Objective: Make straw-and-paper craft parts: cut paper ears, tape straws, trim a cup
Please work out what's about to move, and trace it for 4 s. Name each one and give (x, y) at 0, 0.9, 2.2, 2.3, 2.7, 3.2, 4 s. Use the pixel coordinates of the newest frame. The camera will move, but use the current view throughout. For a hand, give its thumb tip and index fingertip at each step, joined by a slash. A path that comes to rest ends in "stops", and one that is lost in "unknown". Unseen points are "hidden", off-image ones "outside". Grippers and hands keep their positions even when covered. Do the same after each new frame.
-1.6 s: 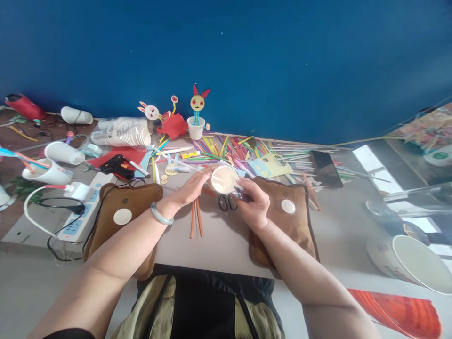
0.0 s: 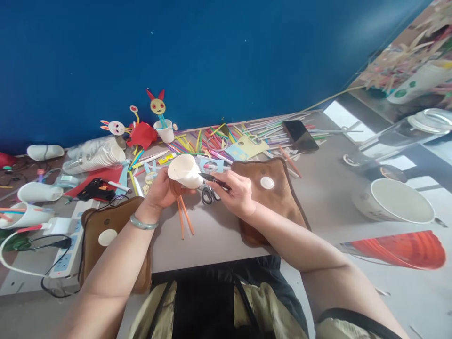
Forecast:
black pen: (215, 181) (215, 181) (210, 181) (209, 180) (207, 181) (205, 182) (201, 182)
left hand: (174, 166)/(188, 165) (171, 166)/(180, 156) (184, 174)/(189, 162) (184, 174)/(189, 163) (186, 176)/(189, 169) (189, 175)/(184, 169) (187, 174)/(162, 156)
right hand: (209, 182)/(210, 178) (207, 181)/(208, 177) (204, 181)/(207, 180) (204, 181)/(206, 180) (204, 183)/(205, 180) (203, 184)/(204, 181) (200, 185)/(201, 182)

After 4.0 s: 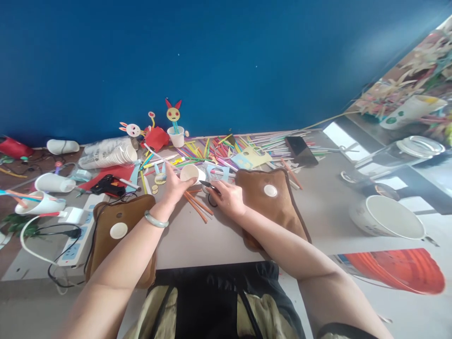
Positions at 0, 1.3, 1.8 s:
left hand: (196, 177)/(173, 158) (196, 177)/(182, 152) (194, 178)/(186, 160)

